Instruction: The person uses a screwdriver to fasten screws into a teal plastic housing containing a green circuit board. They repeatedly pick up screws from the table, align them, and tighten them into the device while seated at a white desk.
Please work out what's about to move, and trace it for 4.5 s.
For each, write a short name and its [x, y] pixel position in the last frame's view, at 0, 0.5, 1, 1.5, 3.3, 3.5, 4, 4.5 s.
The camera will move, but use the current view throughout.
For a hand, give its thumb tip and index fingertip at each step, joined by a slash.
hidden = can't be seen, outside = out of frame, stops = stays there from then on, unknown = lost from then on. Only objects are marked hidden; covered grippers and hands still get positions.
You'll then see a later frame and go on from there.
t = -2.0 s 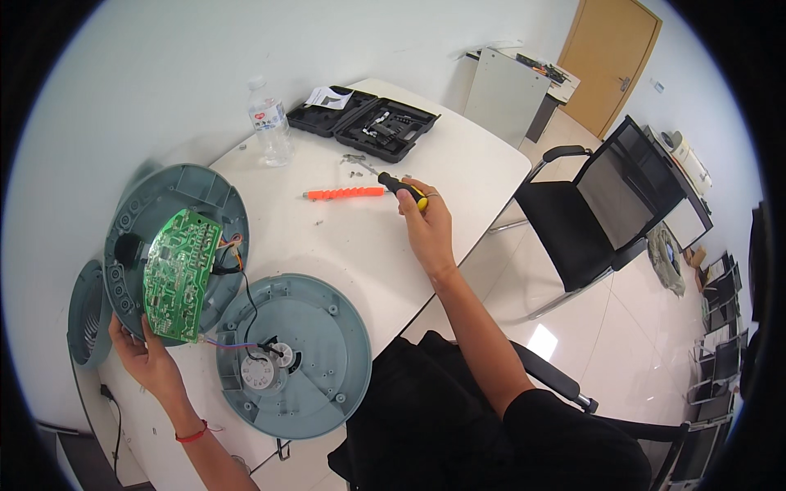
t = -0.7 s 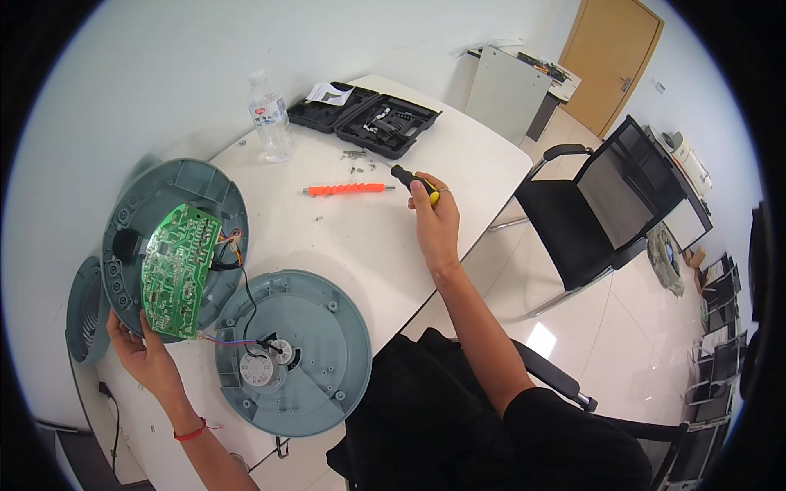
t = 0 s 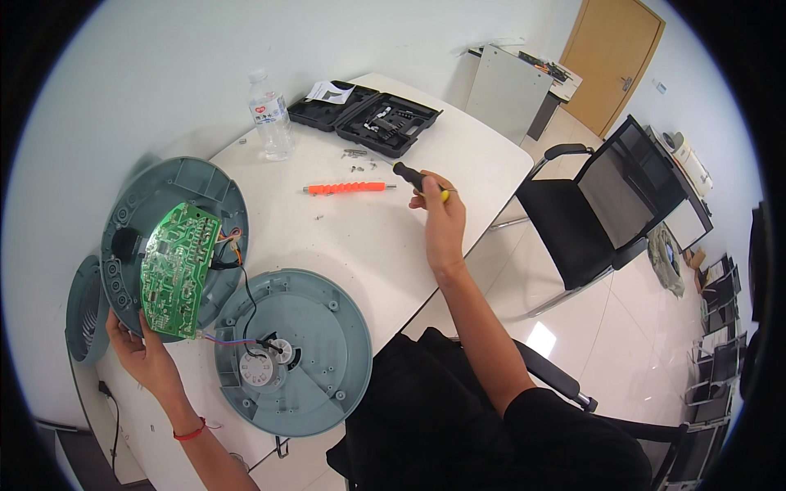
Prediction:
black and yellow screwdriver: [408, 173] [420, 189] [410, 194] [416, 206] [424, 185] [424, 183] [428, 179] [431, 196]
left hand: [141, 313]/[119, 298] [142, 313]/[120, 297] [142, 313]/[117, 301] [143, 313]/[120, 297] [351, 261]/[353, 249] [351, 250]/[350, 243] [324, 238]/[322, 216] [343, 195]/[331, 180]
right hand: [434, 178]/[422, 175] [472, 182]/[453, 201] [466, 181]/[446, 201] [463, 182]/[435, 195] [474, 183]/[451, 185] [467, 185]/[449, 187] [476, 185]/[453, 186] [486, 191]/[460, 196]

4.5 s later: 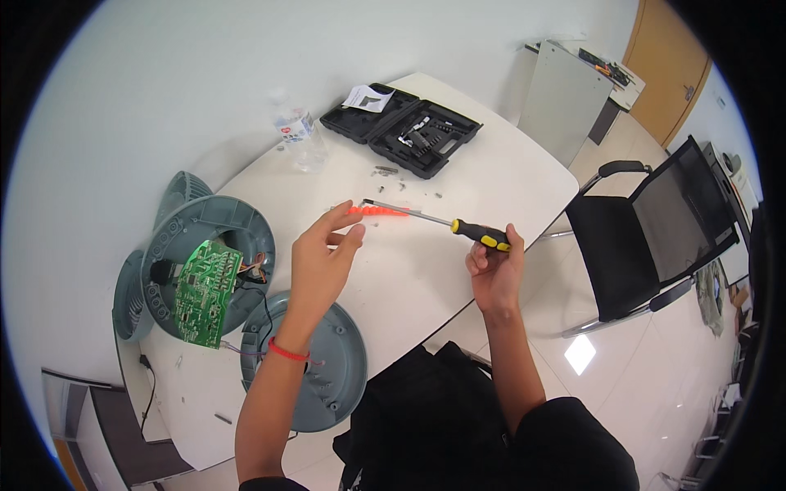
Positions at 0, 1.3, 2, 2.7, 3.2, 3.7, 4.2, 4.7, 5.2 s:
black and yellow screwdriver: [456, 226] [463, 232] [453, 244] [454, 244] [467, 241] [475, 296] [492, 279] [514, 279] [500, 291]
left hand: [359, 228]/[351, 208] [358, 254]/[356, 244] [365, 252]/[363, 246] [377, 241]/[375, 235] [364, 236]/[363, 231] [334, 258]/[344, 247] [357, 256]/[360, 251] [367, 228]/[366, 223] [367, 215]/[373, 218]
right hand: [514, 226]/[485, 230] [520, 234]/[492, 237] [508, 241]/[484, 243] [512, 242]/[486, 246] [523, 252]/[499, 249] [555, 302]/[519, 296] [558, 302]/[529, 290] [573, 308]/[549, 292] [558, 319]/[540, 299]

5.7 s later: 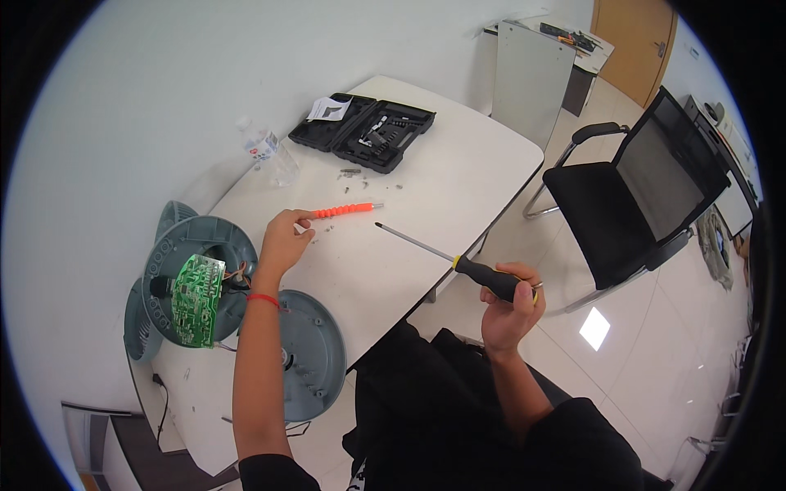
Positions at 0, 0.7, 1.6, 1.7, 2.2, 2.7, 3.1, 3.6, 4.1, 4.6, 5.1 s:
black and yellow screwdriver: [458, 263] [473, 258] [473, 265] [474, 266] [437, 284] [430, 351] [452, 383] [455, 374] [455, 384] [435, 413] [433, 409]
small silver screw: hidden hidden hidden hidden hidden [288, 332] [328, 360] hidden hidden hidden hidden
left hand: [314, 233]/[314, 221] [328, 220]/[327, 217] [324, 219]/[325, 215] [325, 218]/[325, 215] [302, 208]/[308, 198] [281, 334]/[282, 330] [323, 363]/[328, 359] [315, 363]/[324, 353] [305, 377]/[318, 370] [286, 402]/[298, 398] [276, 413]/[286, 405]
right hand: [524, 283]/[503, 265] [541, 281]/[518, 265] [543, 288]/[518, 269] [544, 288]/[519, 270] [524, 303]/[490, 284] [512, 358]/[476, 341] [516, 396]/[492, 374] [519, 385]/[491, 368] [509, 413]/[490, 386] [480, 451]/[468, 416] [480, 447]/[466, 407]

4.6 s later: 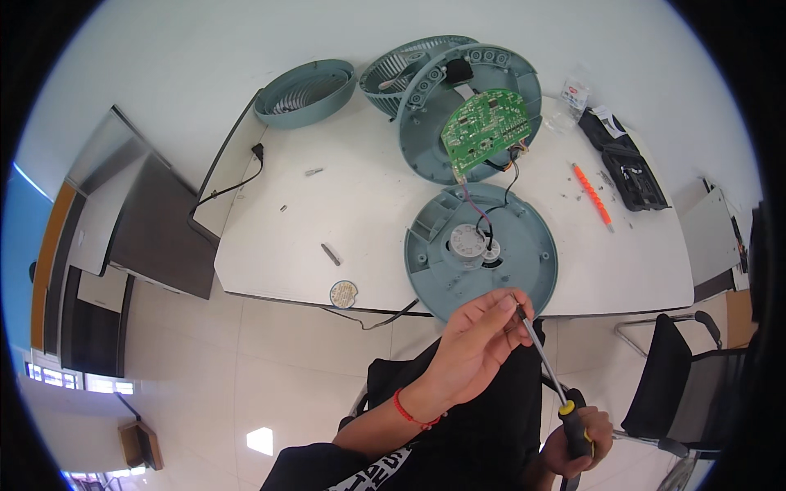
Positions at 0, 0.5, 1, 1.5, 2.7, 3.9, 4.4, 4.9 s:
black and yellow screwdriver: [567, 409] [570, 405] [560, 396] [589, 395] [657, 379] [641, 364] [635, 361] [585, 387]
left hand: [504, 299]/[520, 305] [490, 302]/[513, 303] [474, 295]/[500, 297] [502, 290]/[514, 286] [222, 229]/[220, 221] [212, 250]/[211, 239] [220, 242]/[219, 237] [259, 264]/[266, 259]
right hand: [583, 462]/[589, 428] [594, 457]/[594, 419] [574, 446]/[581, 404] [607, 440]/[606, 403] [643, 432]/[651, 399] [635, 419]/[642, 384] [633, 416]/[637, 383] [596, 438]/[592, 401]

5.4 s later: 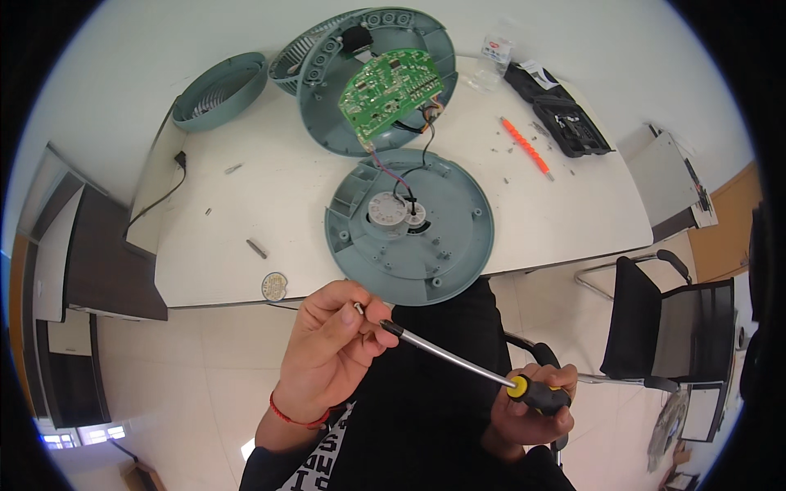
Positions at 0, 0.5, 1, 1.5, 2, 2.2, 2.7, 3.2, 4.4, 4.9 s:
black and yellow screwdriver: [516, 385] [518, 379] [515, 386] [509, 406] [504, 414] [501, 415] [505, 375] [512, 291] [476, 123] [473, 121]
small silver screw: [359, 308] [378, 323] [368, 331] [377, 362] [356, 392] [355, 389] [373, 340] [391, 220] [411, 35] [409, 33]
left hand: [339, 310]/[355, 293] [360, 321]/[373, 306] [352, 326]/[364, 314] [366, 360]/[355, 328] [354, 398]/[314, 345] [353, 395]/[316, 352] [357, 343]/[349, 320] [384, 234]/[416, 138] [367, 35]/[363, 25] [366, 36]/[361, 24]
right hand: [567, 411]/[551, 381] [571, 404]/[553, 376] [570, 409]/[552, 380] [571, 422]/[550, 398] [560, 426]/[550, 399] [559, 430]/[549, 401] [570, 387]/[546, 366] [576, 297]/[546, 284] [513, 173]/[516, 152] [515, 170]/[515, 152]

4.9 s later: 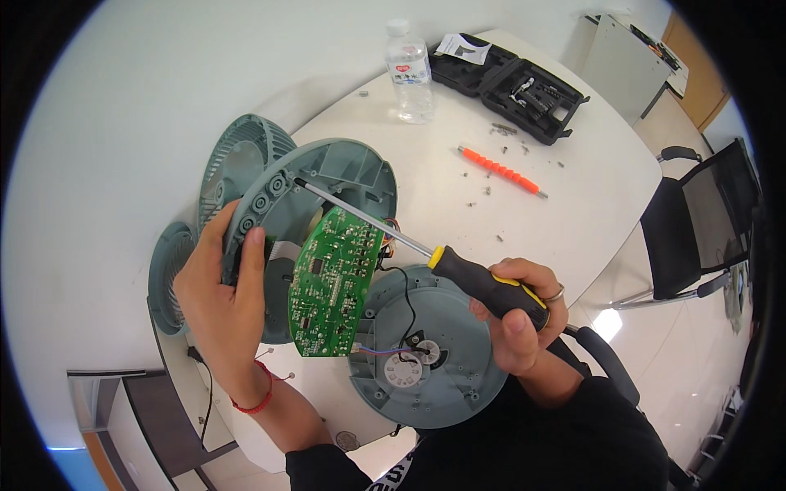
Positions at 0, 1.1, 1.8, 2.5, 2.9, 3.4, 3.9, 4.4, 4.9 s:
black and yellow screwdriver: [437, 257] [434, 253] [428, 261] [426, 263] [428, 258] [423, 257] [420, 254] [413, 246] [425, 246]
left hand: [253, 228]/[236, 207] [252, 225]/[237, 201] [254, 223]/[239, 195] [255, 239]/[240, 194] [251, 252]/[240, 193] [249, 251]/[238, 192] [262, 254]/[238, 193] [267, 245]/[242, 188] [263, 238]/[243, 188]
right hand: [508, 315]/[500, 264] [505, 326]/[543, 275] [483, 320]/[569, 267] [483, 326]/[583, 251] [490, 313]/[573, 256] [481, 319]/[536, 276] [473, 330]/[531, 268] [473, 326]/[517, 267] [482, 312]/[538, 265]

